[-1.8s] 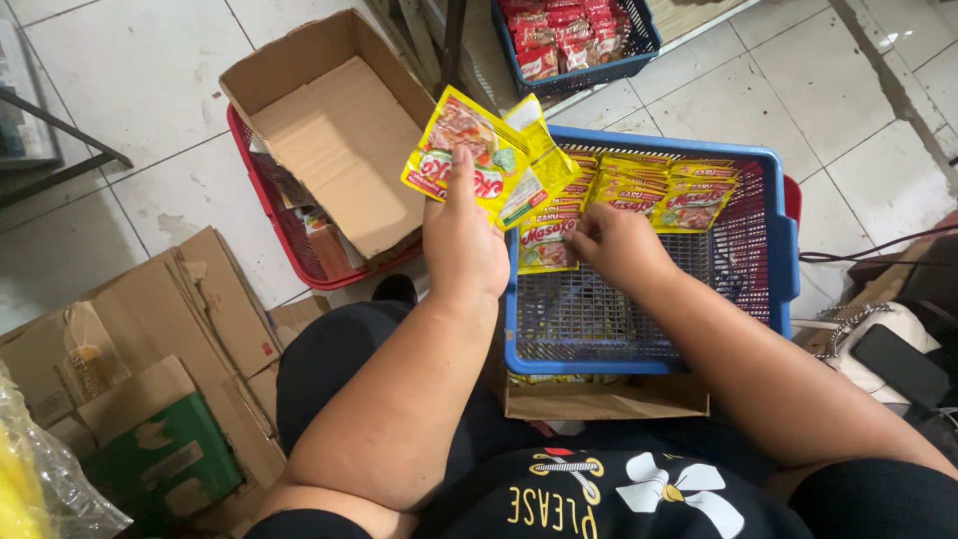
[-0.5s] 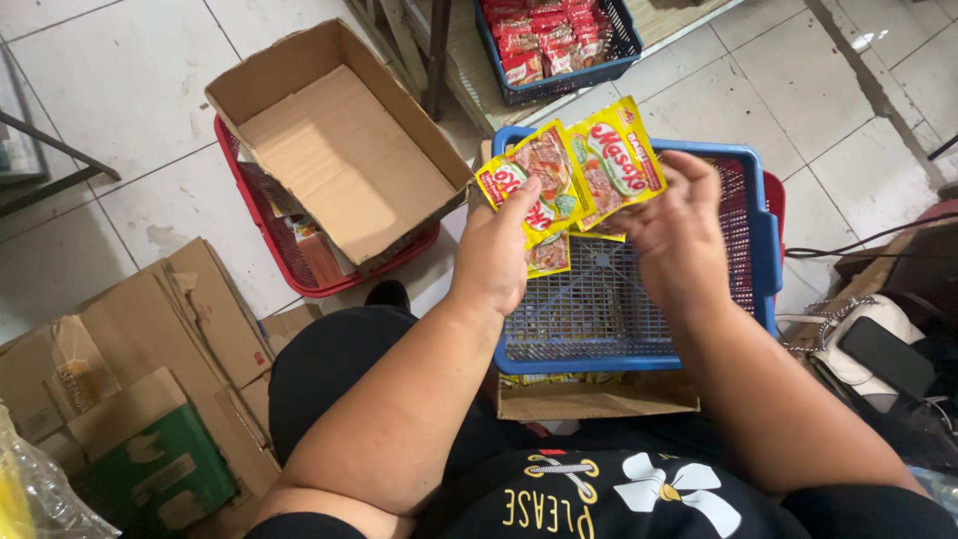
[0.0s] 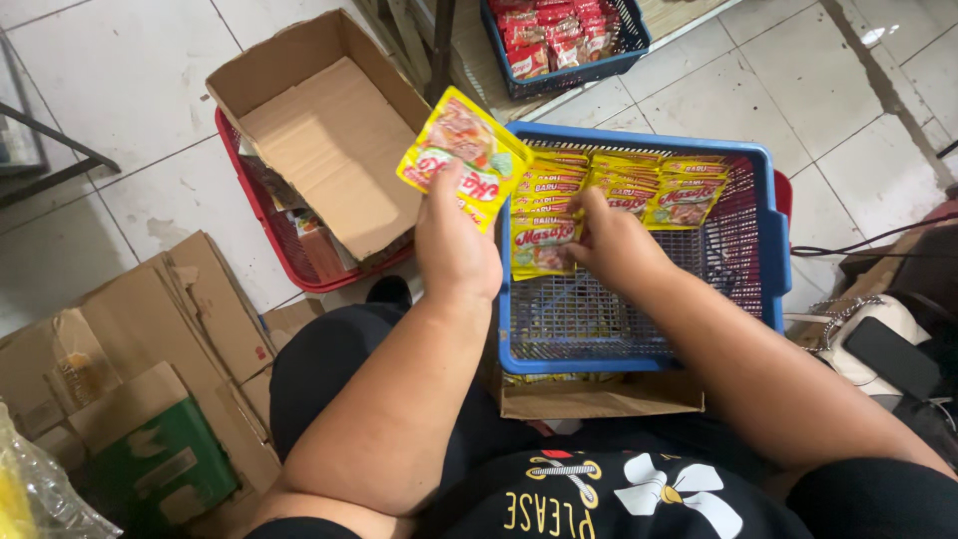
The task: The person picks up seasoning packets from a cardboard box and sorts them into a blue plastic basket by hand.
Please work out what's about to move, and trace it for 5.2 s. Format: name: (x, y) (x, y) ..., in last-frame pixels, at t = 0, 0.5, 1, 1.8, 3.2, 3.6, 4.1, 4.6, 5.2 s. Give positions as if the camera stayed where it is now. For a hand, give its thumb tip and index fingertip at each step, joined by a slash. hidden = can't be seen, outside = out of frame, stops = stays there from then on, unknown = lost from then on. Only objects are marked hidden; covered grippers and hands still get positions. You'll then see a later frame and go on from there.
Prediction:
yellow Masako seasoning packet: (464, 157) (537, 172) (554, 252) (548, 243) (543, 255) stops
bunch of yellow seasoning packets: hidden hidden hidden hidden hidden hidden (625, 393) (716, 449) (686, 238)
left hand: (448, 164)/(464, 144) (538, 177)/(526, 149) (551, 185)/(511, 113) (557, 193)/(515, 118) (548, 200)/(506, 145) (533, 192)/(482, 141) (436, 181)/(387, 144) (456, 186)/(433, 148) (616, 255)/(635, 186)
right hand: (563, 252)/(578, 210) (626, 167)/(630, 150) (567, 255)/(558, 243) (551, 251)/(585, 225) (568, 329)/(561, 309) (586, 334)/(579, 313) (636, 422)/(618, 389) (734, 482)/(729, 423) (705, 262)/(682, 226)

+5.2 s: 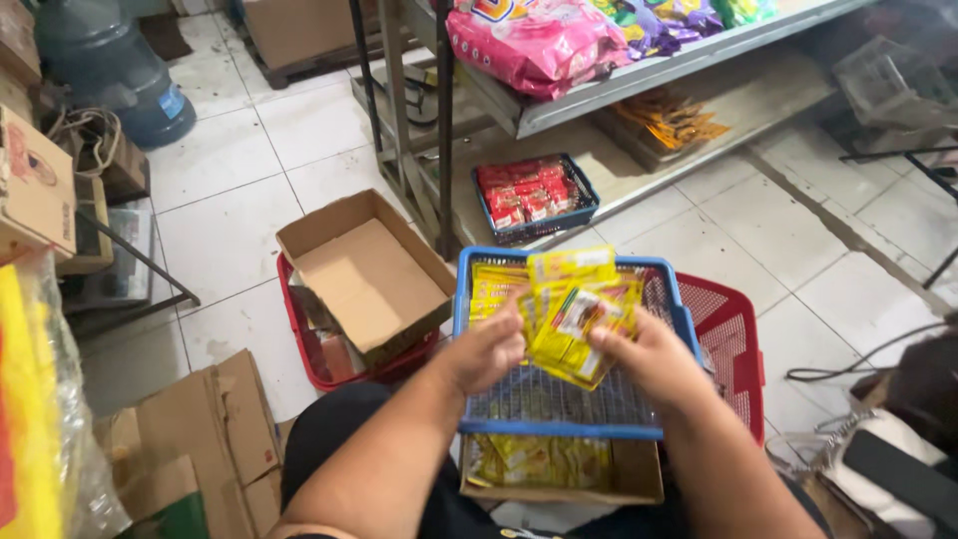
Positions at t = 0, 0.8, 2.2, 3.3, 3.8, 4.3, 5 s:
blue plastic basket: (572, 347) (572, 347) (572, 347) (577, 360) (591, 359) (562, 359) (570, 358)
bunch of yellow seasoning packets: (576, 314) (540, 315) (456, 265) (445, 269) (442, 264) stops
yellow Masako seasoning packet: (581, 332) (575, 321) (551, 292) (545, 320) stops
yellow Masako seasoning packet: hidden hidden (485, 275) (467, 279) (464, 275) stops
left hand: (514, 316)/(542, 283) (550, 334)/(564, 310) (465, 272)/(462, 252) (457, 272)/(453, 258) (450, 268)/(453, 253) (441, 264)/(443, 250) (447, 266)/(450, 254)
right hand: (594, 332)/(583, 312) (590, 318)/(589, 305) (559, 311)/(564, 307) (658, 323)/(707, 297) (685, 316)/(703, 317) (650, 325)/(659, 322) (658, 317)/(672, 313)

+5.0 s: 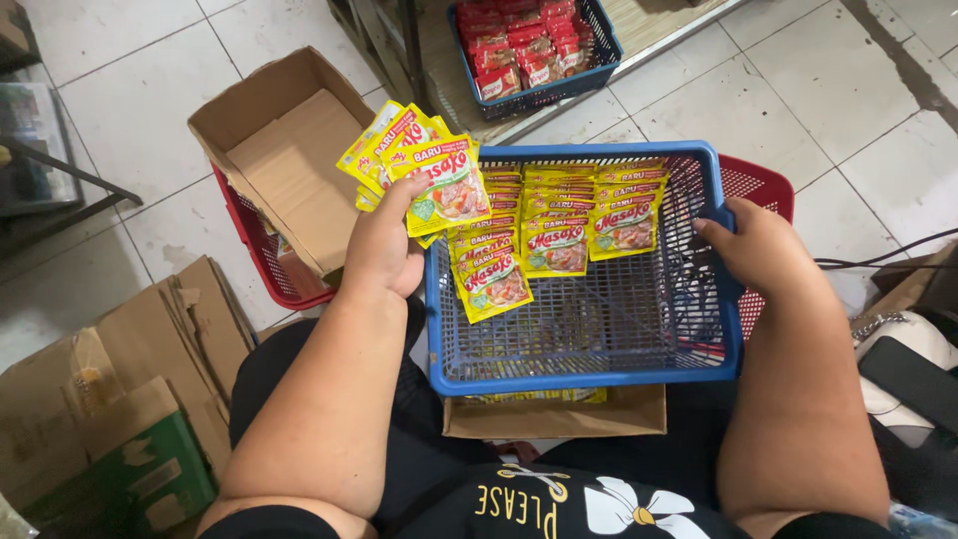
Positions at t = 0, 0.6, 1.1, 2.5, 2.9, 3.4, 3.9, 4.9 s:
bunch of yellow seasoning packets: (409, 172) (405, 168) (397, 162) (414, 151) (427, 154) (427, 153) (452, 157) (517, 181)
yellow Masako seasoning packet: (440, 184) (439, 183) (432, 178) (453, 163) (465, 168) (466, 167) (491, 178) (570, 224)
left hand: (421, 181)/(424, 158) (420, 180)/(421, 157) (409, 174)/(407, 150) (434, 168)/(432, 146) (444, 170)/(444, 150) (448, 168)/(449, 147) (471, 177)/(473, 155) (531, 208)/(549, 193)
right hand: (698, 224)/(713, 214) (699, 220)/(718, 213) (695, 222)/(728, 202) (507, 284)/(479, 266) (501, 284)/(476, 262) (516, 296)/(487, 264) (561, 269)/(538, 238) (607, 219)/(616, 214)

